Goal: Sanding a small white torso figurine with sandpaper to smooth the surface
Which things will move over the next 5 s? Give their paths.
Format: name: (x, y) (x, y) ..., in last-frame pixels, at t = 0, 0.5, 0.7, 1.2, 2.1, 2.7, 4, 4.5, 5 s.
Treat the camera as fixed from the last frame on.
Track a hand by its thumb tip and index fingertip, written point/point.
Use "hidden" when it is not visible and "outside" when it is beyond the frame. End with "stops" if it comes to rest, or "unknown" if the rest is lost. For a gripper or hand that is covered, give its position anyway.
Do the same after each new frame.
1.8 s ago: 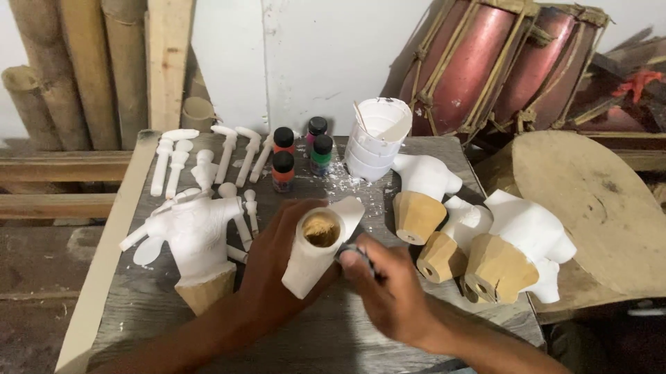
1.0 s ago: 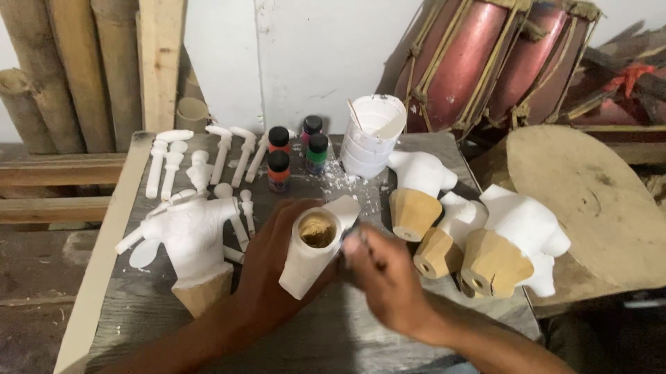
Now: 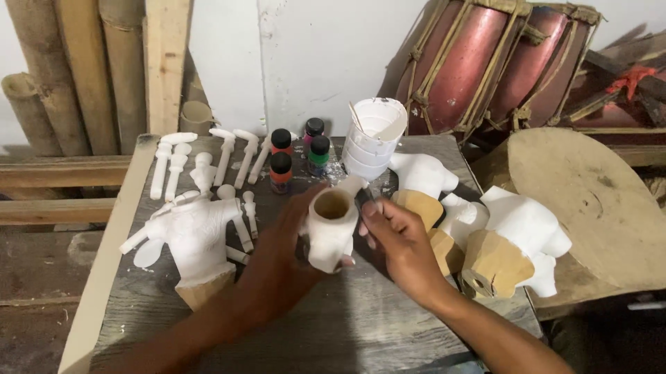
small gray sandpaper piece: (365, 195) (361, 198) (346, 221) (356, 211) (384, 203) (389, 220) (360, 213) (351, 234) (366, 220)
left hand: (352, 264)/(325, 185) (345, 250)/(323, 183) (343, 243)/(325, 184) (341, 246)/(327, 187) (344, 252)/(322, 186) (343, 252)/(324, 187) (343, 252)/(322, 186) (340, 251)/(319, 187) (345, 257)/(321, 190)
right hand: (370, 208)/(365, 236) (367, 213)/(362, 238) (353, 228)/(350, 257) (364, 225)/(354, 243) (384, 207)/(370, 208) (384, 222)/(399, 225) (359, 228)/(354, 222) (353, 243)/(351, 238) (364, 226)/(366, 213)

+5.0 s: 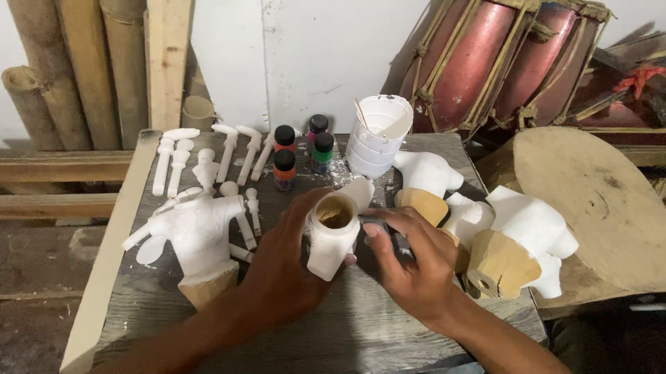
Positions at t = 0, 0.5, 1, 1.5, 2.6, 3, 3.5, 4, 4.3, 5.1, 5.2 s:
white torso figurine: (335, 226) (335, 227) (330, 223) (335, 227) (327, 219) (324, 214) (323, 218) stops
small gray sandpaper piece: (374, 222) (370, 213) (365, 245) (378, 247) (359, 246) (358, 220) (346, 228) (346, 236) (346, 231) (358, 223) (355, 220)
left hand: (351, 258)/(327, 192) (350, 258)/(329, 192) (347, 251)/(324, 188) (342, 258)/(328, 192) (334, 248)/(322, 189) (344, 245)/(317, 180) (343, 245)/(319, 187) (338, 247)/(320, 188) (342, 251)/(318, 185) stops
right hand: (371, 228)/(373, 215) (371, 223)/(373, 217) (353, 247)/(359, 225) (363, 239)/(369, 232) (344, 258)/(361, 244) (359, 232)/(357, 214) (350, 241)/(348, 234) (348, 247)/(349, 236) (356, 245)/(350, 236) (357, 239)/(359, 231) (356, 237)/(359, 227)

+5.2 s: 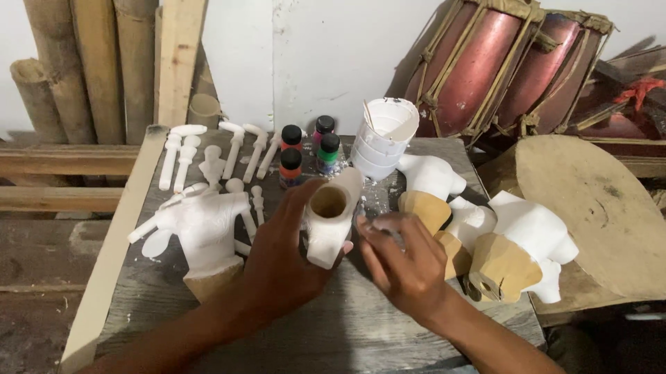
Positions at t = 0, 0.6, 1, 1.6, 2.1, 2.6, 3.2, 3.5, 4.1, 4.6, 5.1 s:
white torso figurine: (331, 216) (331, 221) (334, 224) (331, 223) (337, 231) (330, 225) stops
small gray sandpaper piece: (361, 218) (361, 220) (371, 199) (358, 228) (381, 197) (360, 220) (368, 203) (376, 196) (372, 197) (361, 214) (371, 203)
left hand: (347, 244)/(324, 182) (347, 248)/(331, 184) (349, 248)/(332, 186) (350, 248)/(331, 186) (353, 255)/(337, 193) stops
right hand: (362, 235)/(366, 225) (360, 233)/(365, 228) (376, 219)/(375, 210) (364, 236)/(364, 234) (388, 219)/(385, 212) (370, 237)/(366, 229) (380, 233)/(375, 213) (372, 219)/(377, 210) (390, 217)/(382, 205) (373, 229)/(374, 223) (382, 217)/(381, 217)

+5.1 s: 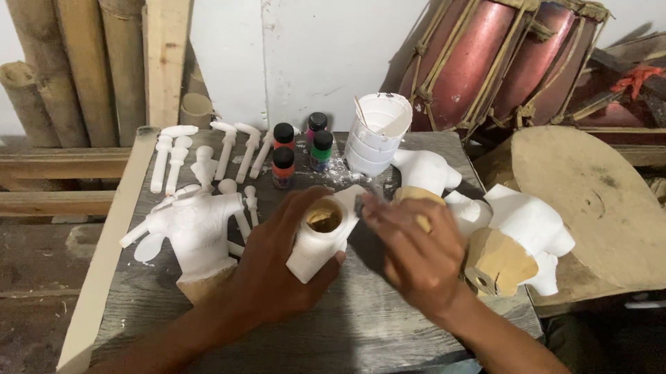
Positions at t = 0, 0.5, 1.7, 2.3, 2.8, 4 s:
right hand: (374, 217)/(373, 217) (388, 212)/(378, 204) (384, 217)/(372, 204) (384, 217)/(374, 209) (377, 212)/(369, 206) (384, 215)/(371, 204)

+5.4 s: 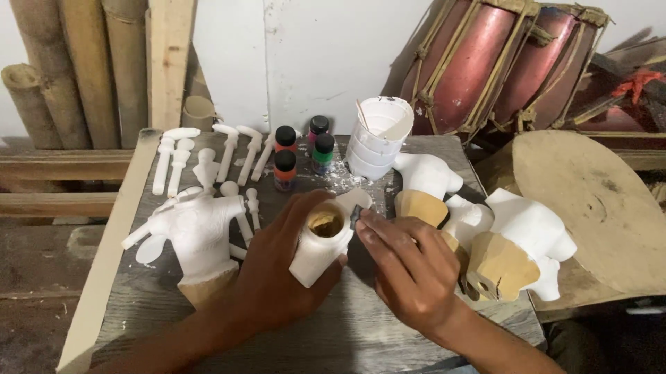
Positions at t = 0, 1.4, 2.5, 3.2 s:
white torso figurine: (325, 235) (330, 217) (324, 218) (323, 216)
small gray sandpaper piece: (356, 216) (369, 199) (354, 234) (358, 220)
left hand: (345, 256)/(331, 195) (340, 248)/(310, 177) (339, 256)/(315, 208) (339, 255)/(309, 205)
right hand: (375, 243)/(362, 226) (390, 222)/(375, 207) (382, 248)/(366, 240) (369, 232)/(363, 226)

